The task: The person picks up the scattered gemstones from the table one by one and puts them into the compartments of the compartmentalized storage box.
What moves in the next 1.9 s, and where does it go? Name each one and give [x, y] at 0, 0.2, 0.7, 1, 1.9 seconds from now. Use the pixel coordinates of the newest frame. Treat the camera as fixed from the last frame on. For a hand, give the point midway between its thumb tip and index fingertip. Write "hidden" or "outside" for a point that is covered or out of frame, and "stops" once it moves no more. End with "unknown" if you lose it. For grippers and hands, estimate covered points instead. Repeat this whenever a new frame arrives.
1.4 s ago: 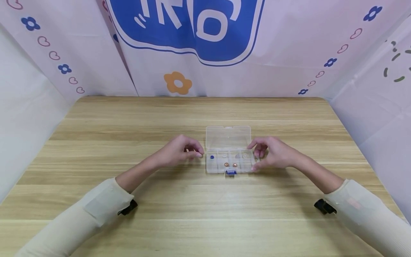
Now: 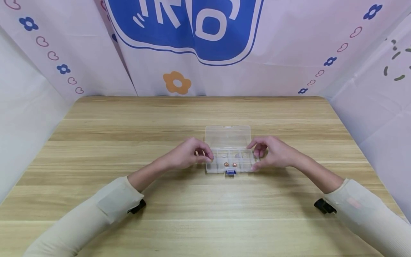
left hand: [206, 161] [206, 161] [201, 159] [192, 158] [141, 127]

